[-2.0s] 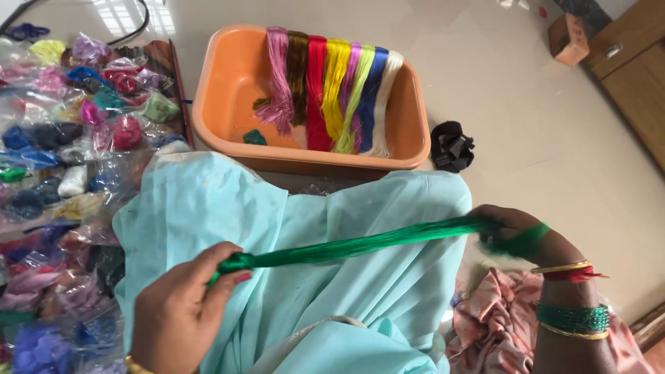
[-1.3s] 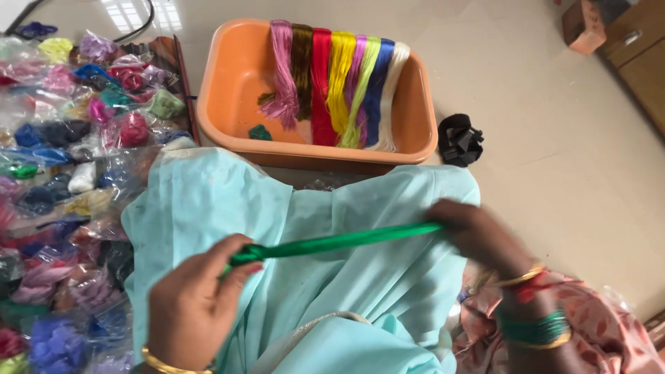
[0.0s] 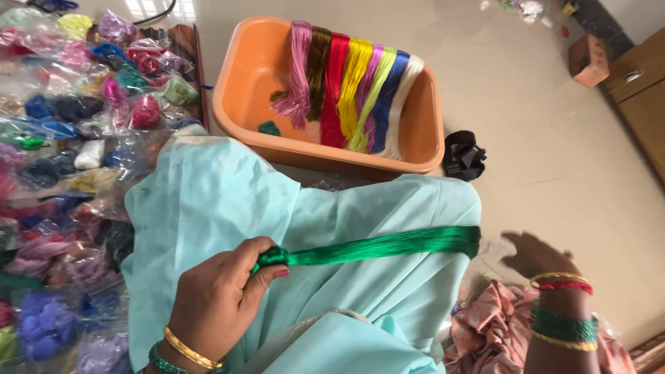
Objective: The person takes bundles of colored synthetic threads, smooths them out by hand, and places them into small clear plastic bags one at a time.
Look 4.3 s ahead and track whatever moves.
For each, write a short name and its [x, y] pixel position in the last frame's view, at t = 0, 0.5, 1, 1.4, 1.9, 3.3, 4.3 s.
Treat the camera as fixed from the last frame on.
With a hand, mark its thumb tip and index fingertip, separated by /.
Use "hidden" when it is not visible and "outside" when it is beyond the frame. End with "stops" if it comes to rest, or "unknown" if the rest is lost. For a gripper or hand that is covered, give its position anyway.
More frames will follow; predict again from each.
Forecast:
green thread bundle: [369, 248] [363, 239] [367, 251] [350, 262] [375, 241] [345, 262] [355, 200]
left hand: [282, 270]/[268, 246] [275, 273]/[267, 244] [269, 261]/[256, 237] [286, 280]/[285, 248] [240, 242]/[238, 225] [252, 277]/[261, 245] [315, 280]/[281, 123]
right hand: [501, 253]/[498, 225] [408, 231]/[390, 209] [500, 248]/[496, 215] [367, 274]/[344, 247] [519, 255]/[506, 243] [350, 277]/[333, 249] [370, 205]/[354, 174]

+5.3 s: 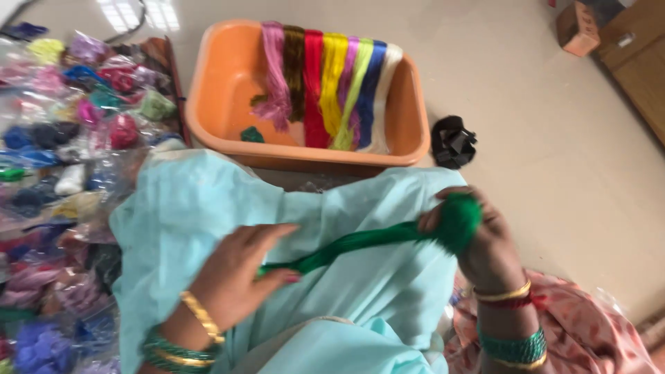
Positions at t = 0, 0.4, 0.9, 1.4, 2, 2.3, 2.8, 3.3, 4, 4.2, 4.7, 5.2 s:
green thread bundle: [379, 237] [329, 236] [353, 189] [339, 204] [420, 202] [380, 177] [380, 186] [405, 177] [326, 227] [359, 214] [376, 194] [377, 207]
left hand: [297, 279]/[293, 228] [340, 252]/[341, 213] [215, 175]/[218, 174] [321, 226]/[323, 147] [293, 226]/[292, 223] [324, 208]/[307, 200] [237, 189]/[242, 178] [279, 192]/[294, 163] [181, 241]/[180, 210] [380, 196]/[388, 135] [370, 169]/[375, 183] [381, 217]/[392, 226]
right hand: [451, 217]/[439, 199] [343, 250]/[335, 218] [446, 223]/[433, 215] [411, 228]/[404, 219] [519, 202]/[511, 198] [381, 212]/[385, 144] [515, 200]/[496, 181] [355, 200]/[346, 155] [441, 219]/[432, 220] [446, 208]/[436, 204] [399, 248]/[396, 241] [396, 203]/[396, 195]

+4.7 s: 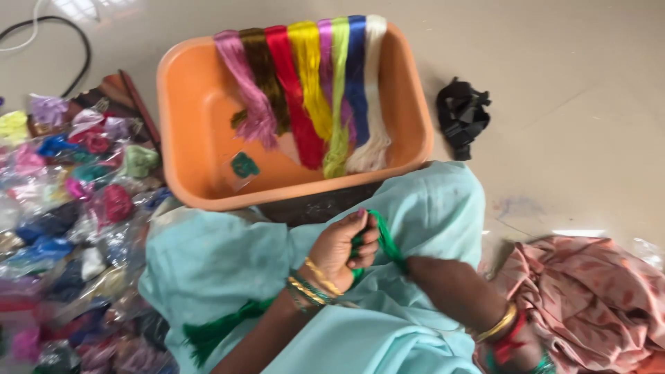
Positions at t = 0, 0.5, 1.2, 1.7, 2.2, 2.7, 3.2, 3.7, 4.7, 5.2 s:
green thread bundle: [379, 231] [382, 254] [361, 247] [354, 253] [358, 254] [354, 254] [296, 286] [296, 284] [358, 253] [302, 281]
left hand: [368, 214]/[375, 230] [388, 261]/[402, 263] [360, 250]/[370, 262] [357, 263]/[365, 272] [369, 267]/[370, 265] [370, 266]/[370, 267] [361, 272]/[348, 253] [358, 265]/[359, 256] [354, 251]/[364, 251] [350, 258]/[349, 256]
right hand: [413, 279]/[409, 268] [400, 256]/[399, 248] [378, 264]/[367, 250] [376, 272]/[369, 268] [389, 262]/[379, 239] [372, 267]/[361, 235] [368, 278]/[346, 250] [376, 265]/[371, 252] [368, 262]/[363, 238] [416, 253]/[400, 240]

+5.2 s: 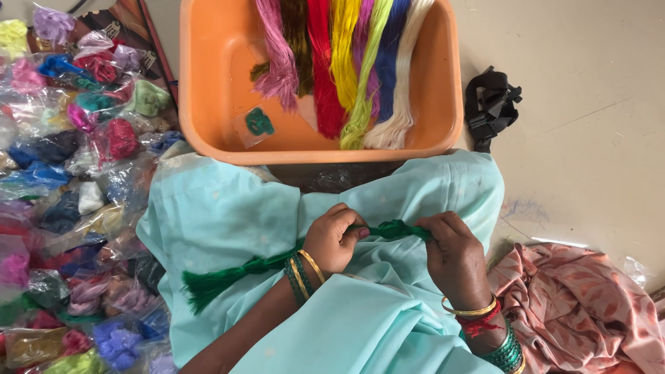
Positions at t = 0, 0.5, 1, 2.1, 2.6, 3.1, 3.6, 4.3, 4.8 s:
green thread bundle: [312, 249] [394, 233] [400, 233] [366, 214] [399, 240] [342, 245] [392, 211] [340, 203] [330, 223]
left hand: [363, 234]/[362, 231] [328, 243]/[331, 227] [310, 225]/[314, 216] [272, 181]/[245, 126] [355, 239]/[353, 218] [295, 252]/[289, 213] [336, 227]/[339, 236] [345, 241]/[360, 253] [342, 235]/[363, 241]
right hand: [432, 238]/[419, 223] [511, 223]/[501, 212] [519, 231]/[514, 222] [460, 231]/[444, 214] [419, 259]/[427, 180] [397, 258]/[394, 249] [441, 230]/[433, 217] [343, 226]/[321, 207] [348, 248]/[334, 219]

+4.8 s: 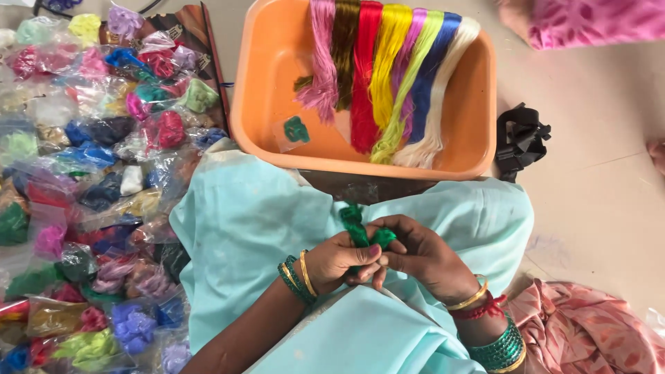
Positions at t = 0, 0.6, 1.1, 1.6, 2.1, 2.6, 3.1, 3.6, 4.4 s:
green thread bundle: [366, 231] [368, 237] [374, 243] [378, 245] [379, 251] [398, 242] [431, 245] [430, 250] [380, 255]
left hand: [377, 243]/[395, 252] [377, 244]/[378, 247] [378, 262]/[370, 249] [375, 245]/[375, 236] [371, 230]/[390, 245] [373, 237]/[377, 225] [355, 247]/[350, 240] [341, 236]/[337, 228] [327, 168]/[336, 178]
right hand: [383, 256]/[370, 227] [398, 256]/[402, 241] [392, 255]/[376, 237] [393, 258]/[387, 241] [398, 242]/[393, 215] [407, 248]/[409, 236] [479, 258]/[484, 249] [493, 269]/[489, 253] [422, 301]/[426, 293]

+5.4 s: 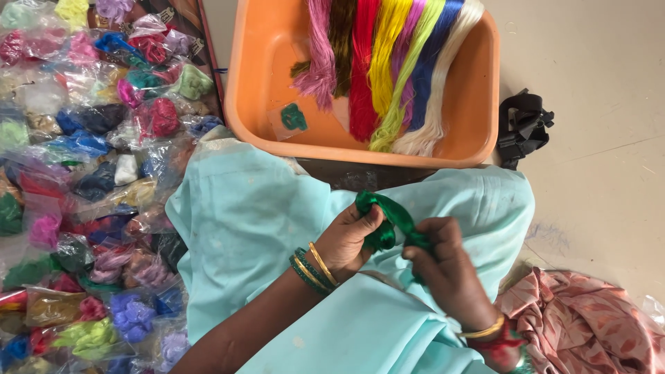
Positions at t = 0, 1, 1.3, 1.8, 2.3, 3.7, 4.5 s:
green thread bundle: [389, 218] [391, 230] [386, 233] [401, 213] [419, 235] [416, 245] [413, 248]
left hand: [380, 214]/[386, 213] [394, 218]/[381, 217] [392, 219]/[376, 215] [393, 213]/[390, 199] [384, 209]/[385, 205] [349, 193]/[360, 184] [341, 188]/[337, 185]
right hand: [411, 251]/[419, 231] [406, 242]/[401, 231] [402, 247]/[396, 238] [402, 221]/[389, 202] [419, 239]/[421, 216] [421, 253]/[417, 227] [420, 258]/[415, 227]

